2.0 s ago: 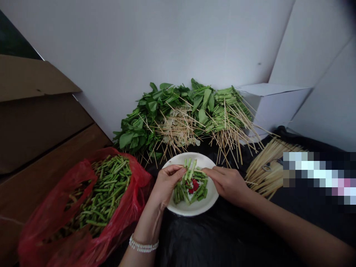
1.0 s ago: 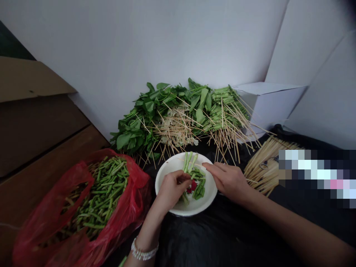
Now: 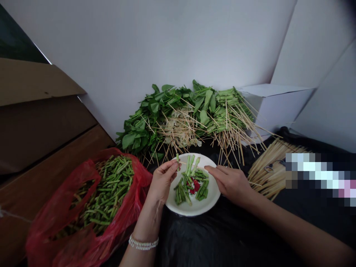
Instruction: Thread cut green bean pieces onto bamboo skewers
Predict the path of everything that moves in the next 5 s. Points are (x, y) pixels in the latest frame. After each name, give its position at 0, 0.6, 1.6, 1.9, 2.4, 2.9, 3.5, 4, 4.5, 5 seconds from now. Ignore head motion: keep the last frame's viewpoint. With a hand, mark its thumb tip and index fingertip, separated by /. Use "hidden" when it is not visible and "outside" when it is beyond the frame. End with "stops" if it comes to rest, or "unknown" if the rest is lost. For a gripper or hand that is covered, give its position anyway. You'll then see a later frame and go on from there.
green bean piece: (178, 160) (181, 162) (187, 161) (186, 161) (188, 159) (187, 162) (186, 163) stops
green bean piece: hidden hidden hidden hidden (185, 166) (177, 159) (178, 158) (178, 159) (180, 161) (183, 163)
left hand: (179, 164)/(177, 161) (182, 167)/(180, 165) (199, 200)/(203, 189) (195, 198)/(204, 186) (190, 170)/(189, 166) (180, 163)/(180, 160) (181, 163)/(181, 160) (180, 163)/(180, 160) (181, 164)/(181, 162) (185, 168)/(185, 169)

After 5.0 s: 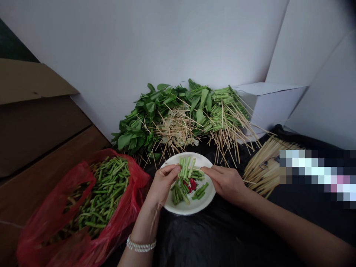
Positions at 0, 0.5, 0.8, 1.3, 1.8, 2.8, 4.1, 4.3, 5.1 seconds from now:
green bean piece: hidden hidden (201, 185) (177, 161) (173, 158) (175, 160) (179, 159) stops
left hand: (182, 168)/(182, 169) (201, 194)/(209, 190) (199, 190)/(209, 190) (180, 168)/(177, 162) (176, 165)/(173, 158) (174, 164)/(173, 160) (179, 185)/(186, 185) (180, 185)/(185, 185) (174, 164)/(171, 160)

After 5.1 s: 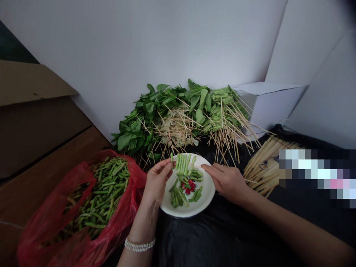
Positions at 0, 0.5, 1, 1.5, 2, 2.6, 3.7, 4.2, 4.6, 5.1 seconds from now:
bamboo skewer with green bean pieces: (202, 166) (202, 167) (201, 168) (202, 166) (187, 156) (201, 121) (238, 100) hidden hidden hidden
green bean piece: (185, 163) (185, 164) (184, 165) (184, 163) (156, 154) (186, 102) hidden hidden hidden hidden
green bean piece: (183, 163) (182, 164) (182, 165) (182, 163) (154, 153) (184, 99) hidden hidden hidden hidden
green bean piece: (180, 162) (180, 164) (180, 165) (180, 163) (151, 152) (181, 97) hidden hidden hidden hidden
green bean piece: (178, 162) (177, 163) (177, 164) (177, 162) (149, 153) (178, 94) hidden hidden hidden hidden
green bean piece: (172, 159) (174, 159) (175, 162) (175, 161) (146, 153) (175, 92) hidden hidden hidden hidden
left hand: (173, 164)/(171, 160) (175, 165)/(172, 161) (175, 165)/(172, 163) (179, 167)/(177, 162) (156, 159)/(152, 157) (193, 177)/(193, 172) (191, 175)/(191, 173) (190, 174)/(190, 172) stops
right hand: (207, 174)/(201, 168) (207, 175)/(201, 168) (206, 176)/(200, 170) (207, 175)/(200, 168) (217, 162)/(210, 156) (226, 152)/(220, 153) (250, 111)/(250, 117) (261, 156)/(261, 159) (255, 160)/(254, 163) (259, 161)/(257, 165)

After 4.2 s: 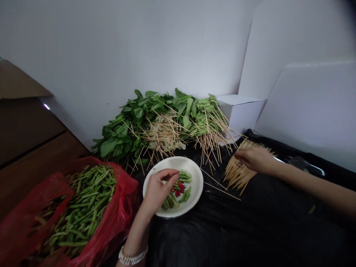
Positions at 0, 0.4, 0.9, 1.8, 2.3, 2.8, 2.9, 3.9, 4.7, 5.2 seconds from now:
bamboo skewer: hidden hidden hidden (226, 164) (228, 171) (229, 172) (229, 171) (230, 176) (199, 166) (189, 173)
bamboo skewer: hidden hidden hidden (227, 167) (230, 178) (254, 211) (235, 187) stops
left hand: (179, 175)/(180, 173) (179, 175)/(180, 174) (177, 175)/(178, 174) (173, 173)/(174, 170) (172, 174)/(173, 171) (173, 174)/(174, 171) (173, 174)/(174, 171) (172, 174)/(173, 171) (153, 174)/(159, 166) (157, 171)/(160, 165)
right hand: (238, 156)/(238, 158) (234, 159)/(233, 162) (236, 160)/(236, 163) (226, 167)/(224, 171) (221, 172)/(217, 175) (221, 171)/(217, 172) (223, 172)/(218, 172) (226, 179)/(226, 182) (182, 171)/(183, 174) (176, 181)/(175, 178)

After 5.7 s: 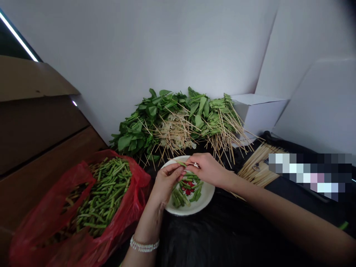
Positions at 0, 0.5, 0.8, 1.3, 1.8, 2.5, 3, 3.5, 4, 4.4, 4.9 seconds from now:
green bean piece: (182, 164) (175, 161) (175, 160) (175, 158) (179, 160) (191, 163) (192, 160) (192, 160) (190, 162) (190, 162) (188, 165)
green bean piece: hidden hidden hidden hidden hidden hidden hidden hidden (175, 159) (176, 157) (186, 164)
left hand: (184, 169)/(183, 165) (178, 164)/(176, 163) (177, 164)/(175, 159) (177, 164)/(176, 160) (181, 166)/(179, 162) (189, 173)/(189, 170) (181, 183)/(186, 178) (185, 178)/(188, 175) (176, 163)/(174, 160) (177, 163)/(174, 160) (189, 170)/(185, 168)
right hand: (188, 166)/(186, 168) (195, 162)/(194, 160) (199, 165)/(193, 160) (197, 167)/(192, 161) (199, 170)/(192, 164) (198, 168)/(194, 166) (202, 166)/(194, 163) (201, 165)/(194, 162) (199, 167)/(192, 162) (199, 167)/(192, 162) (197, 171)/(191, 166)

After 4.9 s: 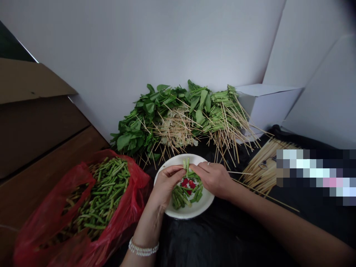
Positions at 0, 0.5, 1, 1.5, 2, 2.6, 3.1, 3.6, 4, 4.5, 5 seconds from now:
bamboo skewer: (213, 171) (213, 163) (212, 164) stops
green bean piece: (187, 165) (188, 156) (187, 157) (187, 159) (185, 162) stops
green bean piece: (185, 165) (185, 156) (184, 157) (183, 159) (182, 163) stops
green bean piece: hidden hidden hidden (171, 159) (169, 158) (171, 159) (180, 161) stops
left hand: (187, 171)/(184, 168) (192, 183)/(197, 181) (191, 187)/(199, 187) (175, 165)/(171, 159) (172, 164)/(168, 159) (173, 164)/(168, 157) (182, 172)/(178, 162) (173, 187)/(182, 183) (180, 177)/(183, 174) (171, 164)/(169, 160) (172, 164)/(169, 160)
right hand: (197, 172)/(190, 166) (201, 163)/(195, 160) (201, 164)/(195, 161) stops

